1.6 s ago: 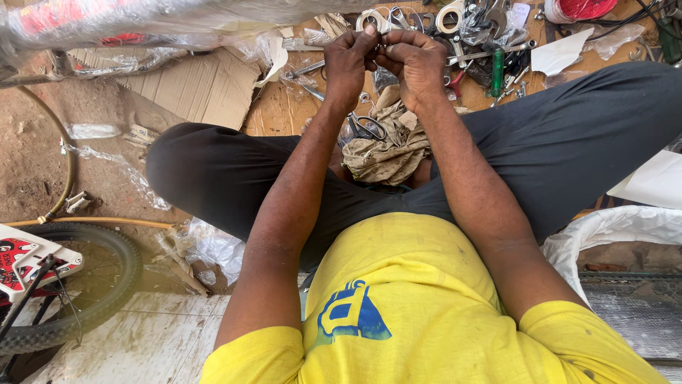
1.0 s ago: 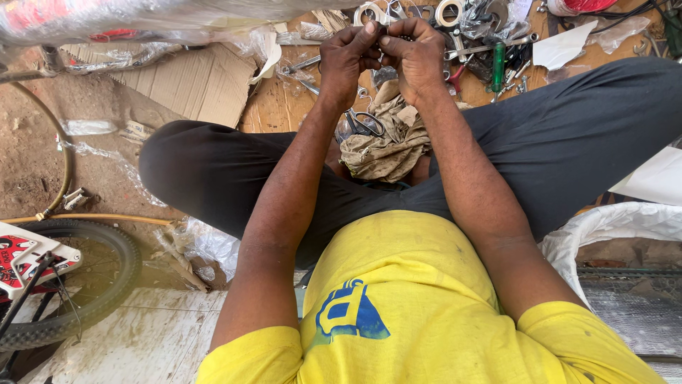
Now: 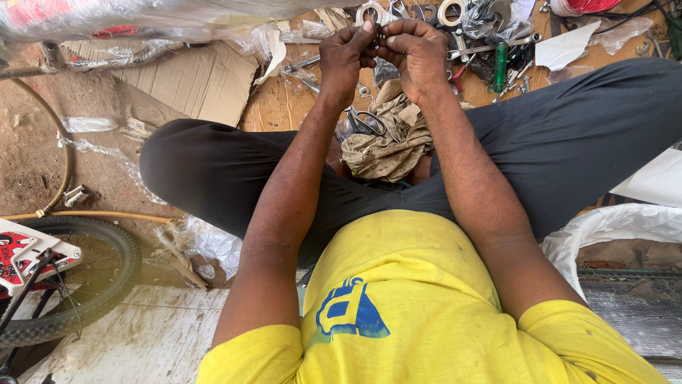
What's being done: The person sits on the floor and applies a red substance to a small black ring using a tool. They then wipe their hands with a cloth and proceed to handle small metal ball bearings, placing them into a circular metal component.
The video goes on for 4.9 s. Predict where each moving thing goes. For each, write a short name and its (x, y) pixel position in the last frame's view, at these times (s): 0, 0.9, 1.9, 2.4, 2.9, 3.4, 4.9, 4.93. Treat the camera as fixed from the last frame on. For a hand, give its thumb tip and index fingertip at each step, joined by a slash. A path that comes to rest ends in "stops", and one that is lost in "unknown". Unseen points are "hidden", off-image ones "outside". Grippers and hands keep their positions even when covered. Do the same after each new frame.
black bearing cup with red grease: (378, 36) (378, 37) (375, 43) (376, 45) (366, 46) (375, 45) (369, 50) (368, 50)
left hand: (368, 27)/(376, 35) (371, 29)/(376, 42) (367, 31)/(372, 40) (369, 34)/(375, 42) (364, 29)/(367, 47) (366, 34)/(371, 42) (361, 34)/(367, 50) (360, 34)/(367, 49)
right hand: (392, 39)/(392, 30) (386, 38)/(394, 32) (388, 41)/(387, 33) (384, 43)/(389, 33) (393, 44)/(387, 35) (385, 42)/(387, 34) (377, 51)/(385, 38) (380, 49)/(388, 37)

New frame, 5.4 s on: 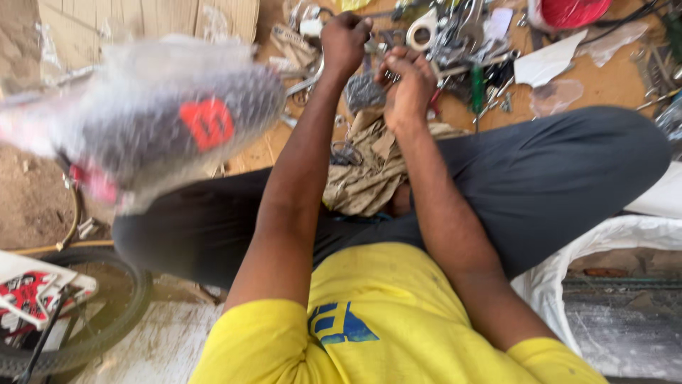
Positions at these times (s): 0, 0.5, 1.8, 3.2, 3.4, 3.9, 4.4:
black bearing cup with red grease: (365, 30) hidden (328, 32) hidden hidden hidden hidden
black bearing cup with red grease: hidden hidden (290, 128) (309, 91) stops
black bearing cup with red grease: hidden hidden (295, 148) (301, 126) stops
handful of small steel ball bearings: (390, 76) hidden (355, 92) (328, 94) hidden hidden hidden
left hand: (367, 22)/(360, 28) outside (292, 121)/(293, 109) (301, 91)/(312, 93) (301, 91)/(313, 92) (306, 92)/(316, 88) (299, 89)/(314, 86)
right hand: (393, 60)/(397, 53) (400, 59)/(404, 52) (366, 85)/(353, 68) (335, 92)/(330, 84) (330, 91)/(329, 84) stops

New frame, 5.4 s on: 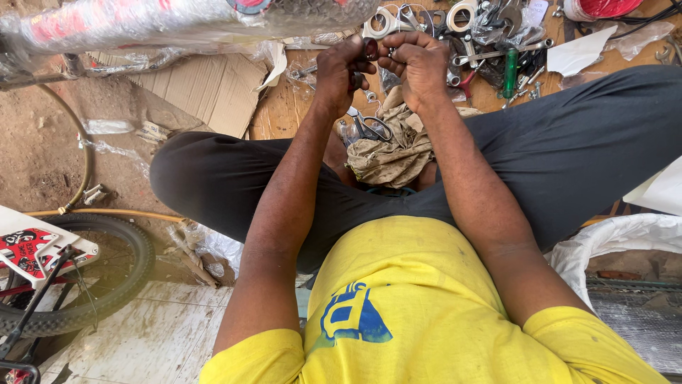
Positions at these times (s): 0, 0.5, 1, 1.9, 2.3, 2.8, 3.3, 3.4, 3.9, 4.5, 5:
left hand: (356, 37)/(368, 47) (368, 44)/(376, 49) (367, 43)/(375, 49) (361, 45)/(368, 53) (363, 44)/(370, 54) (371, 45)/(377, 49) (376, 46)/(381, 49) (375, 45)/(380, 50) (369, 42)/(376, 47) stops

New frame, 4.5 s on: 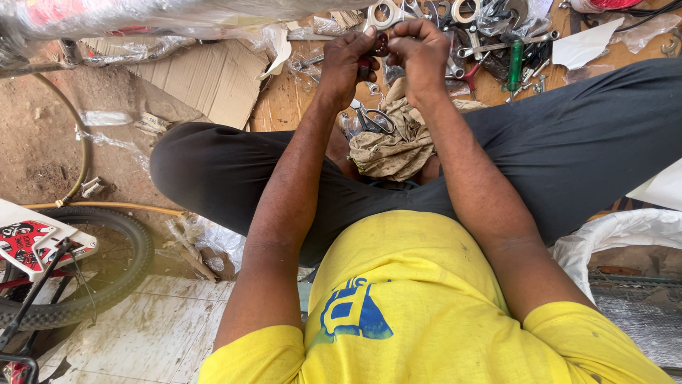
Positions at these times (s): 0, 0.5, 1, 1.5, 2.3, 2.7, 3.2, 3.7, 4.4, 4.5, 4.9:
black bearing cup with red grease: (363, 69) (362, 70) (362, 69) (361, 70) hidden hidden hidden (383, 38) (384, 35) stops
left hand: (369, 31)/(376, 45) (367, 32)/(373, 45) (368, 32)/(376, 43) (365, 30)/(373, 46) (366, 59)/(375, 63) (373, 65)/(376, 69) (377, 48)/(378, 49) (376, 30)/(385, 22) (377, 30)/(382, 37) stops
right hand: (396, 42)/(397, 31) (393, 44)/(392, 34) (391, 42)/(391, 34) (393, 46)/(394, 29) (401, 28)/(401, 22) outside (423, 15)/(415, 12) (418, 42)/(413, 27) (396, 41)/(399, 32) stops

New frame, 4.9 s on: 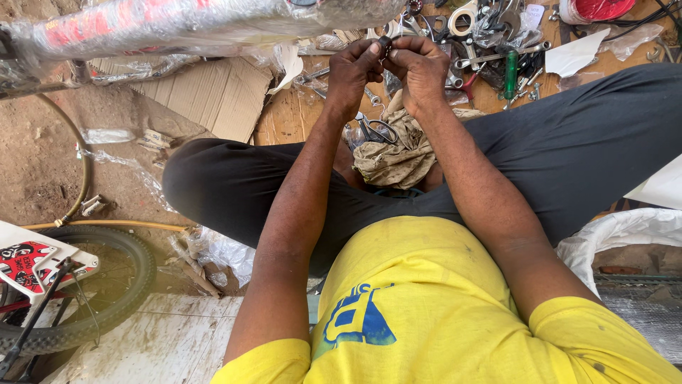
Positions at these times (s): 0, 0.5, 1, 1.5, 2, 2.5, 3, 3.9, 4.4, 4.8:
black bearing cup with red grease: (384, 46) (382, 45) (371, 53) (379, 52) (381, 49) (372, 54) (379, 54) (377, 58) (374, 59) (370, 59)
left hand: (377, 46)/(383, 48) (374, 45)/(381, 48) (358, 34)/(372, 50) (375, 45)/(380, 51) (375, 44)/(381, 51) (366, 37)/(373, 53) (373, 45)/(378, 52) (369, 45)/(378, 57) (363, 41)/(373, 56) (357, 55)/(375, 52)
right hand: (395, 52)/(399, 44) (388, 49)/(399, 46) (401, 58)/(397, 46) (390, 55)/(394, 46) (390, 51)/(397, 46) (401, 59)/(395, 45) (392, 55)/(394, 46) (386, 56)/(391, 49) (393, 52)/(391, 40) (370, 73)/(376, 47)

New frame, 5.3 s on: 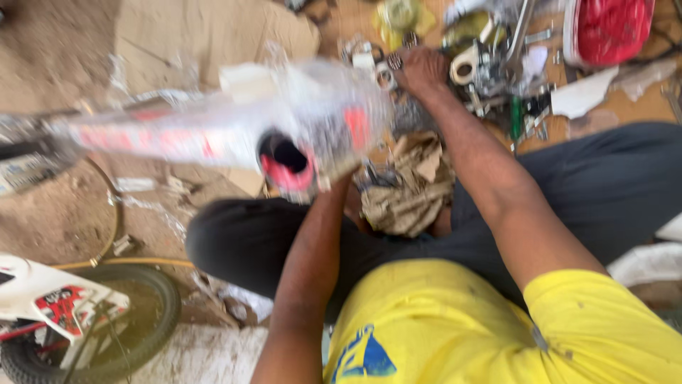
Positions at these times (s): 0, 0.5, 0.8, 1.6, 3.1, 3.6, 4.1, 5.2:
black bearing cup with red grease: (395, 62) (392, 44) stops
black bearing cup with red grease: hidden hidden outside (381, 105) (382, 94) stops
left hand: (356, 118)/(360, 115) (339, 143)/(342, 141) (341, 141)/(342, 139) (371, 98)/(383, 90) (374, 92)/(381, 90) (372, 89)/(379, 95) (376, 92)/(378, 87) (370, 92)/(379, 93)
right hand: (396, 72)/(403, 58) outside outside (383, 126)/(375, 92) (397, 97)/(398, 89) (390, 100)/(393, 92) stops

